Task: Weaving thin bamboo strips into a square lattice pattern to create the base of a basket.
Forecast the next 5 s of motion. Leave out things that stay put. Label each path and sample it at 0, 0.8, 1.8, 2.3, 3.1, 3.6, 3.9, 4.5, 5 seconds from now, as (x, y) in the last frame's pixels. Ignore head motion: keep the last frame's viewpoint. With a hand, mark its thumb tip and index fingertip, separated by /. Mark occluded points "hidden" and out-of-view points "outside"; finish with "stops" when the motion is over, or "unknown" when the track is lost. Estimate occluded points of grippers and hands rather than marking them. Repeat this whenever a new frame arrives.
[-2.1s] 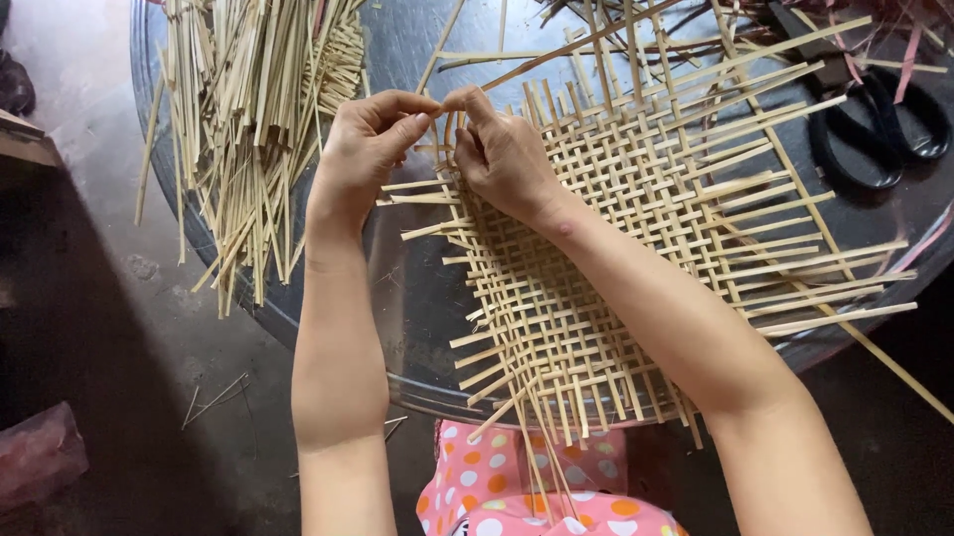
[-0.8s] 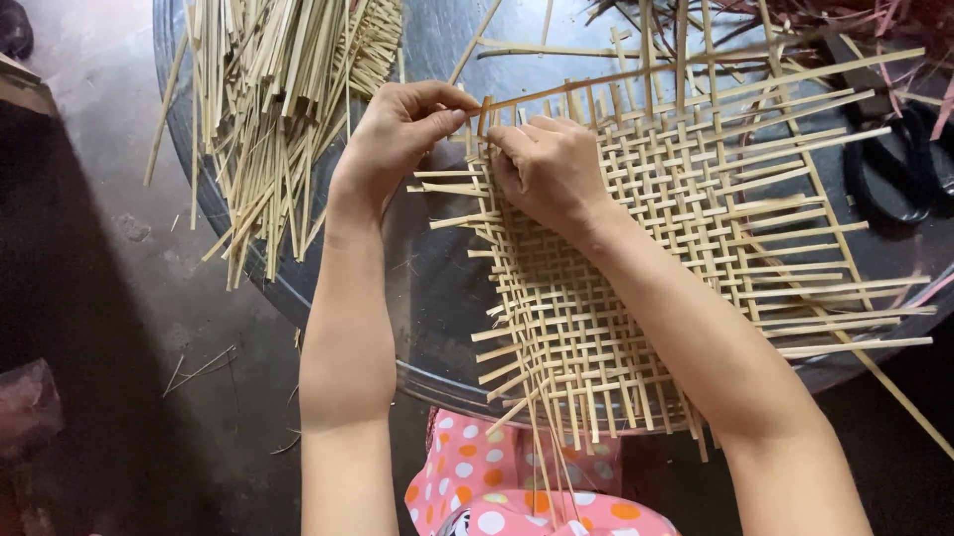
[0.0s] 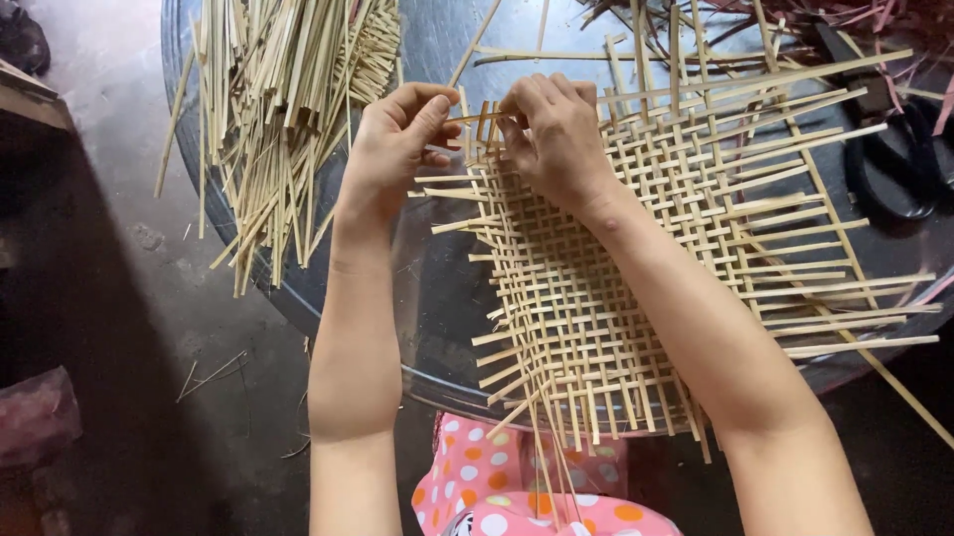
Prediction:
woven bamboo lattice: (614, 256) (617, 261) (637, 253) (626, 262) (615, 261) (617, 263) stops
long thin bamboo strip: (663, 91) (678, 88) (658, 88) (644, 118) (667, 87) (656, 90) (659, 82) (670, 73) (681, 94)
left hand: (450, 101)/(458, 103) (467, 114)/(458, 99) (479, 116)/(476, 111) (481, 123)/(475, 121) (467, 119)/(458, 114) (470, 140)/(473, 100) (471, 144)/(473, 104) (453, 112)/(469, 108) (461, 114)/(465, 126)
right hand: (508, 121)/(507, 118) (522, 105)/(510, 113) (728, 84)/(720, 59) unknown

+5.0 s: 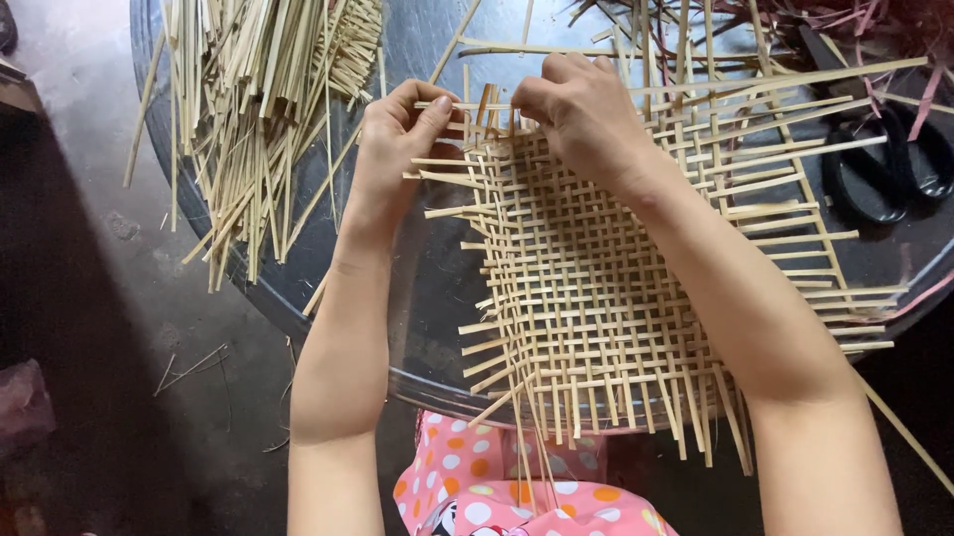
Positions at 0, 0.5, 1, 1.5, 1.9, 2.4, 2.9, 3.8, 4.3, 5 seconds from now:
long thin bamboo strip: (671, 89) (671, 103) (680, 91) (682, 101) stops
left hand: (451, 100)/(455, 112) (469, 113)/(452, 95) (465, 113)/(461, 98) (463, 111)/(464, 102) (461, 115)/(466, 106) (465, 122)/(466, 116) (464, 126)/(470, 119) (453, 112)/(455, 116) (464, 114)/(463, 129) (442, 106)/(448, 121)
right hand: (526, 112)/(524, 111) (559, 108)/(540, 122) (557, 104)/(556, 122) (522, 104)/(504, 87) (524, 107)/(505, 101) (535, 118)/(504, 114) (522, 121)/(507, 118) (533, 117)/(492, 109) (525, 121)/(492, 112) (523, 114)/(495, 111)

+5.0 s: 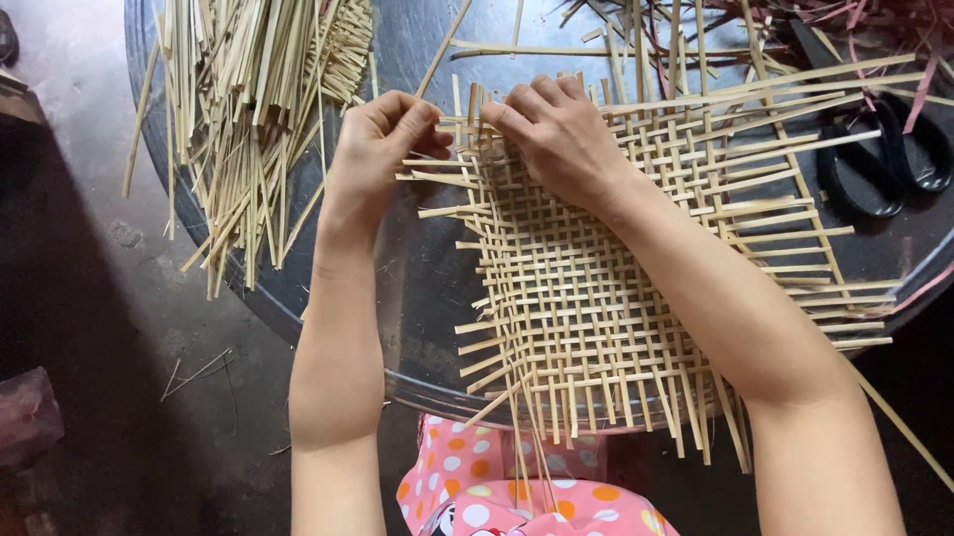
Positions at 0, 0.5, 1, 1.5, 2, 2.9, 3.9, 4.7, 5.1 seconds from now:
left hand: (434, 108)/(441, 123) (446, 86)/(462, 125) (454, 100)/(468, 100) (456, 103)/(464, 91) (464, 113)/(468, 108) (472, 127)/(465, 108) (459, 133)/(457, 144) (459, 121)/(452, 134) (445, 123)/(460, 137)

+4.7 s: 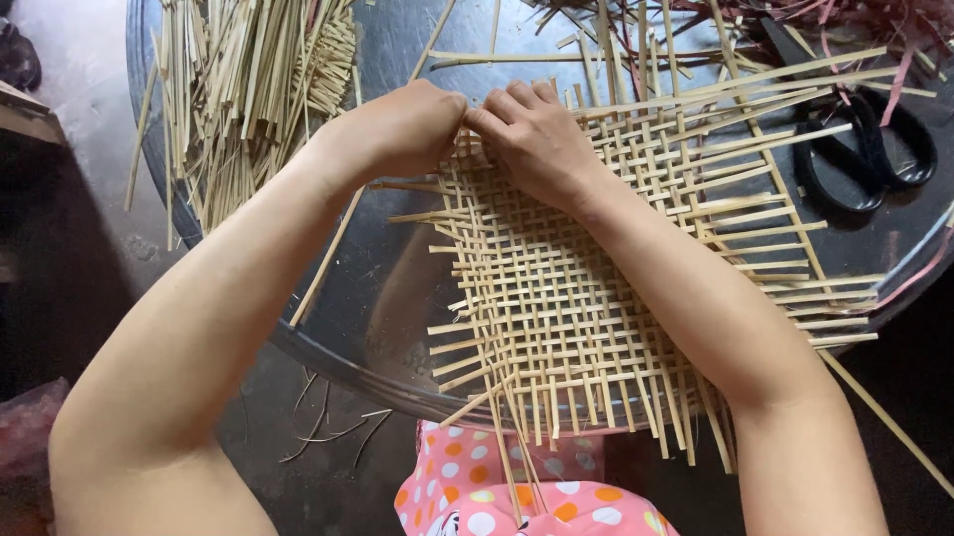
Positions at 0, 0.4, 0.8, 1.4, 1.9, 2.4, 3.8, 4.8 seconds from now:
left hand: (438, 129)/(431, 141) (424, 131)/(439, 144) (425, 140)/(439, 150) (425, 142)/(445, 143) (415, 146)/(424, 155) (438, 120)/(452, 117) (426, 134)/(430, 119) (448, 121)/(453, 108)

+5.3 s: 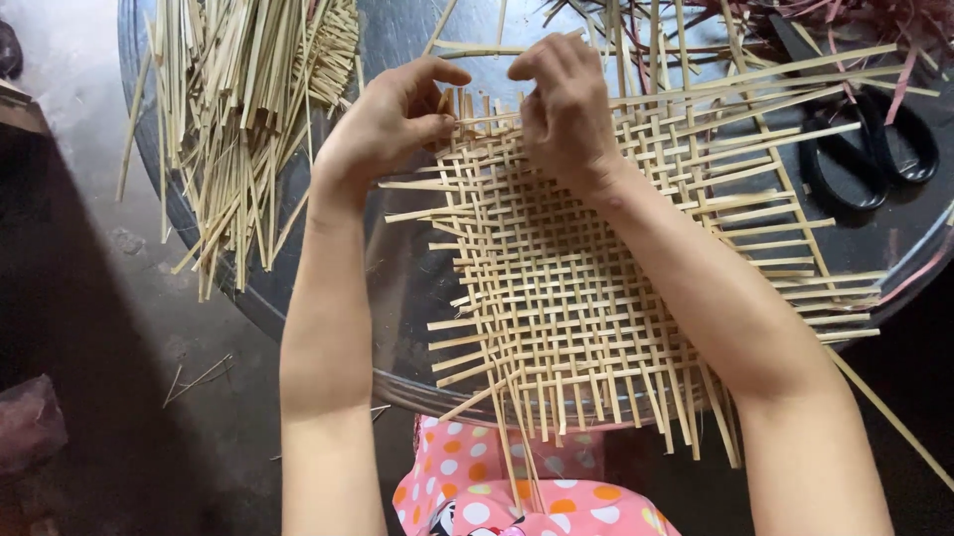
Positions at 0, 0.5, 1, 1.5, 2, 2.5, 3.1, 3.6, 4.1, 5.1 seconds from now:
left hand: (458, 124)/(469, 88) (458, 131)/(446, 138) (454, 129)/(468, 121) (456, 131)/(460, 138) (456, 116)/(468, 110) (468, 123)/(477, 98) (463, 137)/(492, 97) (473, 133)/(489, 75) (494, 87)/(498, 45) (488, 127)/(490, 106)
right hand: (544, 95)/(519, 81) (549, 76)/(519, 67) (535, 75)/(520, 72) (580, 114)/(590, 86) (564, 113)/(573, 90) (510, 83)/(518, 81) (518, 123)/(522, 112) (522, 128)/(524, 112) (524, 127)/(525, 114) (512, 325)/(516, 245)

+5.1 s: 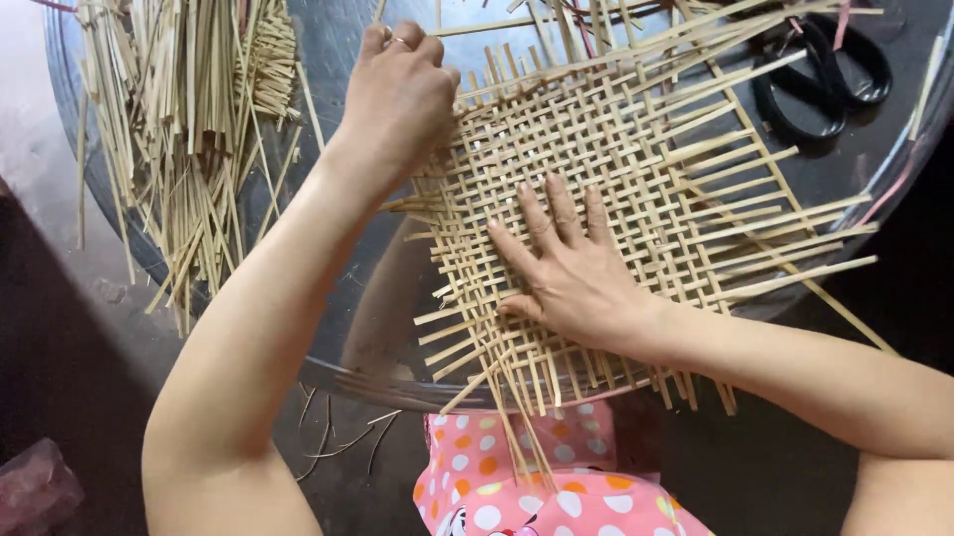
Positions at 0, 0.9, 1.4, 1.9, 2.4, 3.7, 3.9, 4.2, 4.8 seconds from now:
woven bamboo lattice: (566, 223) (565, 216) (556, 229) (542, 225) (544, 224) (553, 232) stops
long thin bamboo strip: (611, 60) (594, 60) (590, 60) (566, 56) (525, 6) (593, 7) (585, 13) (573, 24) (565, 42)
left hand: (445, 108)/(444, 87) (447, 97)/(436, 101) (424, 85)/(424, 25) (417, 102)/(412, 104) (419, 104)/(415, 98) (422, 99)/(415, 97) (422, 100)/(415, 100) (407, 84)/(417, 92) (352, 193)/(364, 188)
right hand: (497, 303)/(489, 223) (494, 304)/(489, 224) (507, 87)/(490, 62) (493, 63)/(498, 85) (483, 79)/(474, 72) (442, 95)/(441, 80) (450, 102)/(441, 75) (447, 104)/(441, 81) (449, 101)/(449, 71)

